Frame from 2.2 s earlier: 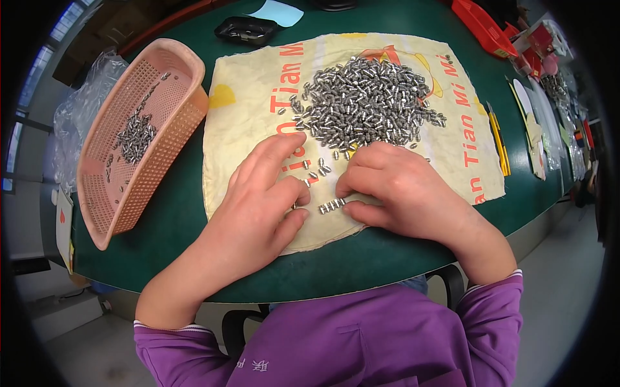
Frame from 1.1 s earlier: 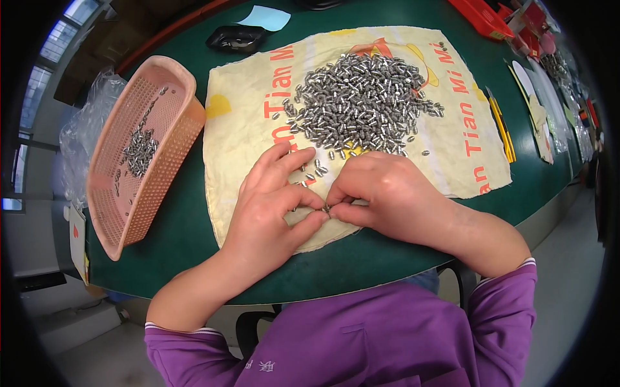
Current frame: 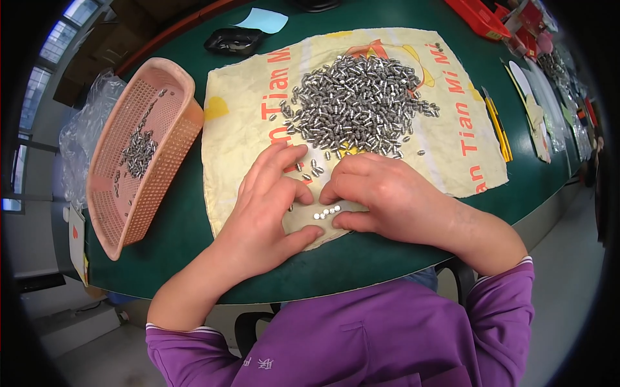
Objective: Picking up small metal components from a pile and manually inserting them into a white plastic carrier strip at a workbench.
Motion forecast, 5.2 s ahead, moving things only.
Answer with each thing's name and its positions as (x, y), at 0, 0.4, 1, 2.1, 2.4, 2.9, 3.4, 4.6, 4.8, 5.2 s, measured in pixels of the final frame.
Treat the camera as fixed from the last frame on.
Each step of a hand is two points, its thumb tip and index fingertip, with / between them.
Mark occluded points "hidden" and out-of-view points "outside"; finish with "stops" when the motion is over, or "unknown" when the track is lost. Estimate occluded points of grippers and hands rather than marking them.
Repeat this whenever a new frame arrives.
small bunch of silver metal pieces: (326, 213) (326, 213) hidden (308, 234) hidden hidden hidden hidden hidden hidden
small bunch of silver metal pieces: hidden hidden hidden hidden hidden (303, 180) (311, 194) (308, 207) (315, 212) (317, 212)
left hand: (311, 230)/(305, 201) (291, 210)/(300, 184) (288, 203)/(299, 183) (301, 176)/(338, 216) (162, 128)/(165, 114) (288, 196)/(283, 150) (308, 211)/(316, 164) (293, 212)/(311, 168) (295, 215)/(312, 170) (302, 222)/(314, 166)
right hand: (343, 222)/(335, 202) (339, 228)/(324, 206) (329, 226)/(319, 214) (322, 229)/(308, 212) (336, 170)/(327, 153) (334, 172)/(323, 161) (335, 198)/(327, 185) (334, 210)/(323, 202) (335, 209)/(324, 205) (338, 213)/(329, 201)

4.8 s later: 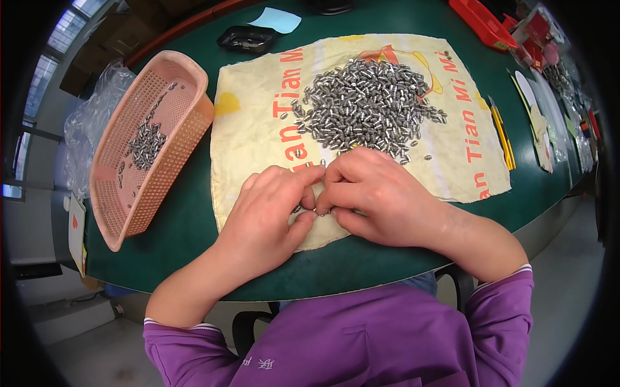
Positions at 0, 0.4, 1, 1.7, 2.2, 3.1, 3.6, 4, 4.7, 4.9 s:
left hand: (300, 215)/(320, 170) (307, 222)/(322, 166) (310, 224)/(324, 168) (295, 216)/(299, 195) (299, 224)/(291, 210) (306, 230)/(308, 209) (292, 223)/(287, 207) (294, 226)/(288, 218) unknown
right hand: (341, 210)/(330, 205) (343, 214)/(336, 201) (345, 216)/(341, 204) (358, 204)/(354, 194) (358, 210)/(352, 195) (356, 205)/(353, 198) (361, 217)/(351, 213) (350, 225)/(341, 217) (353, 205)/(346, 199) (358, 202)/(353, 196)

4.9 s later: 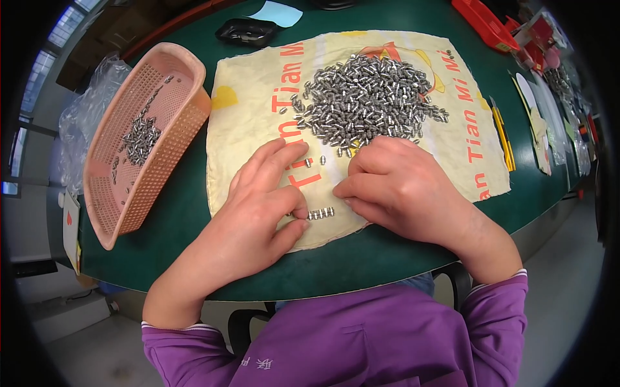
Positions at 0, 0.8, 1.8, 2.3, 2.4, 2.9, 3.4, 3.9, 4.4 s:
small bunch of silver metal pieces: (321, 213) (326, 212) (330, 219) (331, 218) (331, 218) (330, 218) (322, 212) (327, 183) (342, 176)
left hand: (298, 225)/(293, 217) (312, 221)/(311, 206) (315, 231)/(317, 215) (309, 230)/(311, 206) (308, 230)/(309, 208) (308, 228)/(307, 213) (313, 216)/(309, 208) (307, 194)/(314, 185) (286, 163)/(305, 182)
right hand: (359, 200)/(354, 194) (345, 218)/(344, 206) (347, 230)/(344, 214) (349, 228)/(341, 209) (348, 229)/(340, 209) (344, 230)/(338, 212) (335, 217)/(334, 206) (334, 180)/(324, 176) (342, 164)/(334, 172)

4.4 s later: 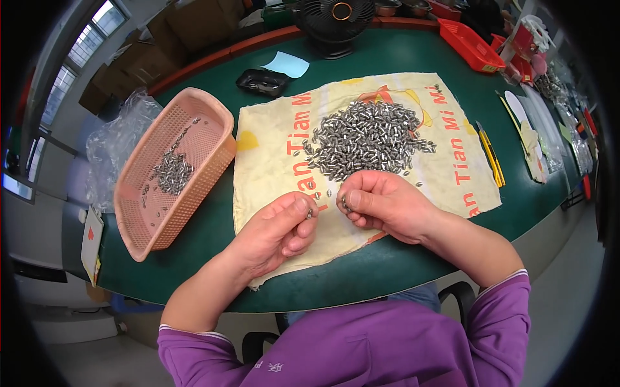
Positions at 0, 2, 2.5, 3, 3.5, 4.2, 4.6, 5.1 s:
small bunch of silver metal pieces: hidden (297, 223) (297, 223) (317, 219) (319, 228) (324, 229) stops
left hand: (300, 195)/(315, 210) (220, 216)/(217, 206) (289, 233)/(280, 200) (313, 231)/(311, 196) (317, 237)/(314, 224) (323, 242)/(318, 224) (317, 243)/(315, 228) (319, 242)/(312, 230)
right hand: (343, 195)/(338, 201) (346, 181)/(339, 174) (344, 200)/(333, 189) (340, 220)/(329, 209) (341, 225)/(338, 219) (341, 227)/(338, 219) (342, 237)/(339, 225) (342, 236)/(337, 224)

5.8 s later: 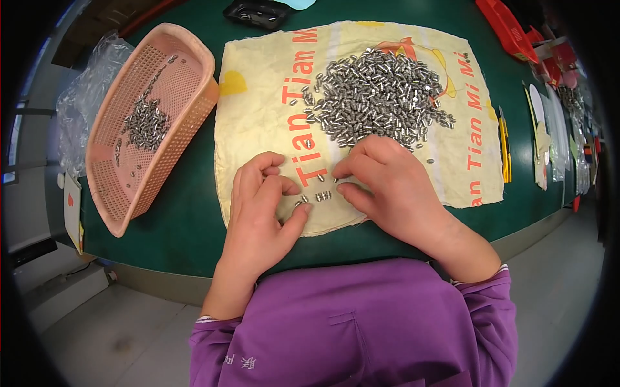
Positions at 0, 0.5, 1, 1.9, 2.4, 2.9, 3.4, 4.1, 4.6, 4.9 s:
left hand: (299, 208)/(292, 194) (306, 206)/(302, 193) (305, 207)/(305, 192) (296, 210)/(291, 197) (306, 210)/(296, 194) (306, 209)/(301, 193) (309, 216)/(297, 190) (307, 218)/(291, 193) stops
right hand: (346, 190)/(343, 177) (348, 192)/(341, 185) (352, 191)/(345, 184) (347, 191)/(333, 178) (355, 186)/(341, 175) (354, 192)/(344, 182) (371, 212)/(349, 194) (362, 220)/(334, 197) (377, 215)/(355, 189) (370, 218)/(347, 194)

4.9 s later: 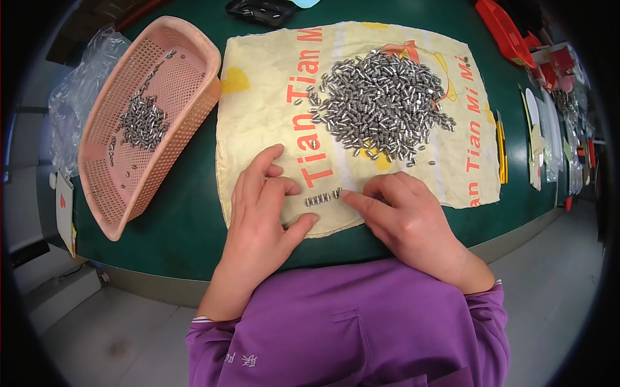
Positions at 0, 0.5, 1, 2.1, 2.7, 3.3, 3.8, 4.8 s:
left hand: (305, 219)/(292, 195) (305, 220)/(295, 195) (304, 220)/(297, 193) (310, 220)/(309, 205) (305, 221)/(321, 201) (282, 236)/(290, 209) (302, 234)/(307, 205) (302, 211)/(299, 193)
right hand: (372, 219)/(350, 195) (365, 209)/(344, 184) (364, 212)/(347, 190) (366, 208)/(350, 183) (367, 208)/(354, 190) (368, 209)/(357, 189) (366, 208)/(356, 188) (357, 207)/(349, 188)

